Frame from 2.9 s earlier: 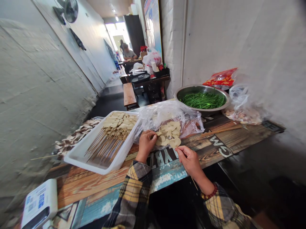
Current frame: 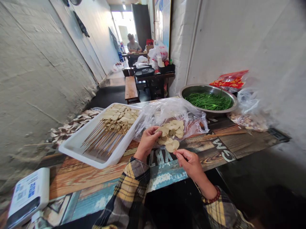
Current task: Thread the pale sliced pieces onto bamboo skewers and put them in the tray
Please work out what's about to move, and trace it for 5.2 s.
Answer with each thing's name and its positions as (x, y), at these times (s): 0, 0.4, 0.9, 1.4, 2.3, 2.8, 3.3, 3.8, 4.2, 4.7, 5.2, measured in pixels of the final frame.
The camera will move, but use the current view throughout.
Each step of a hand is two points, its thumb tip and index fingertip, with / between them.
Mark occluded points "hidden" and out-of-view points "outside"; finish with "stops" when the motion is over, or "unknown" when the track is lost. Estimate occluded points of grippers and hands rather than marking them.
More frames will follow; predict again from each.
pale round slice: (163, 132) (161, 130) (162, 129) (163, 131) (164, 133) (164, 134) (165, 133) (165, 133) (168, 135) (170, 133) (166, 133)
left hand: (163, 132)/(162, 131) (161, 131)/(161, 130) (162, 132)/(161, 131) (165, 133)/(163, 132) (162, 132)/(161, 132) (163, 133)/(161, 134) (164, 133)/(163, 134) (164, 134)/(162, 136) (167, 135)/(165, 136) (169, 133)/(171, 135) (166, 132)/(166, 133)

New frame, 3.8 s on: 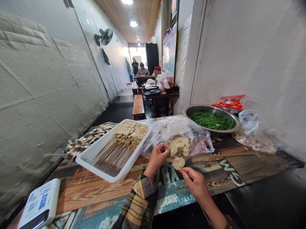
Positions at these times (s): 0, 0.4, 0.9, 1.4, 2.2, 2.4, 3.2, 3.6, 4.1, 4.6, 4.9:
bamboo skewer with pale slices: (180, 168) (182, 167) (182, 166) (181, 165) (182, 165) (183, 165) (184, 165) (187, 166) stops
pale round slice: (173, 149) (176, 151) (178, 149) (174, 148) (177, 150) (176, 151) (178, 152) (181, 154) (185, 153) stops
left hand: (172, 149)/(170, 151) (175, 150)/(173, 151) (177, 149)/(178, 151) (175, 148)/(174, 149) (178, 150)/(177, 152) (180, 152)/(180, 149) (181, 151)/(181, 155) (184, 153)/(184, 158) (181, 151)/(181, 151) (164, 147)/(163, 147) (164, 148)/(165, 149)
right hand: (182, 171)/(179, 175) (184, 169)/(181, 173) (184, 169)/(180, 170) (184, 170)/(181, 173) (186, 170)/(183, 174) (186, 170)/(183, 174) (187, 170)/(184, 175) (188, 170)/(185, 175) (190, 168)/(187, 173) stops

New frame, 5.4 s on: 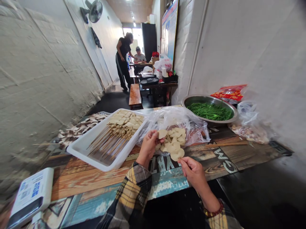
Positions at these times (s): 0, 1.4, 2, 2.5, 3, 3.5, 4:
left hand: (160, 132)/(159, 133) (163, 136)/(161, 135) (165, 137)/(162, 136) (163, 135)/(160, 135) (163, 136)/(160, 137) stops

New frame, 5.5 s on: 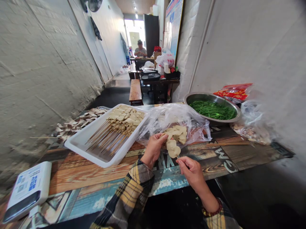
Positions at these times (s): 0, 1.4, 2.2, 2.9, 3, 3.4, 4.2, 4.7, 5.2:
bamboo skewer with pale slices: (177, 157) (177, 155) (179, 156) (182, 153) (185, 152) (190, 150) stops
pale round slice: (172, 146) (173, 146) (176, 145) (180, 143) (182, 141) (188, 139) stops
pale round slice: (169, 137) (172, 138) (174, 139) (177, 138) (180, 135) (187, 133) stops
pale oval slice: hidden hidden hidden hidden hidden hidden (161, 137) (160, 136) (157, 130)
left hand: (170, 135)/(170, 138) (172, 135)/(174, 136) (175, 137)/(177, 142) (181, 145)/(181, 143) (178, 142)/(177, 140) (162, 134)/(163, 134) (160, 138)/(158, 138) (160, 132)/(157, 135) (156, 128)/(155, 128)
right hand: (179, 160)/(176, 165) (180, 159)/(177, 163) (181, 158)/(178, 163) (183, 155)/(180, 159) (186, 155)/(182, 158) (191, 154)/(187, 155) stops

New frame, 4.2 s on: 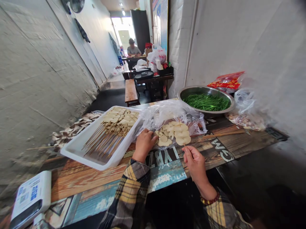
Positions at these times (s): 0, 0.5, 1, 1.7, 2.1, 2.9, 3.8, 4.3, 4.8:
bamboo skewer with pale slices: (185, 145) (185, 145) (185, 146) (185, 145) (194, 141) (194, 139) (182, 149) (177, 156) (178, 156)
pale round slice: (182, 134) (182, 135) (183, 135) (183, 135) (192, 131) (191, 130) (177, 140) (172, 146) (172, 147)
pale round slice: (181, 128) (181, 129) (182, 129) (182, 129) (191, 125) (190, 124) (173, 135) (168, 141) (168, 142)
pale oval slice: (157, 135) (155, 134) (151, 129) (160, 137) hidden hidden hidden hidden hidden
pale round slice: hidden hidden hidden hidden hidden (175, 129) (162, 129) (160, 130) (157, 130)
left hand: (157, 137)/(154, 137) (154, 130)/(153, 133) (150, 127)/(149, 127) (159, 137)/(162, 134) (154, 130)/(156, 130) (175, 128)/(175, 130) (163, 130)/(162, 131) (159, 131)/(160, 132) (158, 132)/(158, 131)
right hand: (185, 148)/(182, 150) (185, 149)/(182, 150) (186, 149)/(182, 150) (186, 149)/(183, 151) (195, 143)/(191, 145) (196, 142)/(191, 145) (186, 151)/(183, 156) (180, 159)/(178, 162) (179, 159)/(178, 163)

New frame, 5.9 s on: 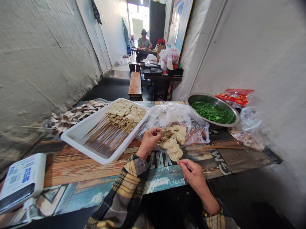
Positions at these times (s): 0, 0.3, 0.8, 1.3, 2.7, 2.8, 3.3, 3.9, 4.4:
left hand: (165, 134)/(164, 133) (167, 135)/(165, 134) (166, 134)/(165, 134) (165, 133)/(164, 135) (166, 134)/(165, 136) (166, 134)/(165, 137) (167, 134)/(166, 137) (169, 135)/(167, 139) (170, 136)/(170, 136)

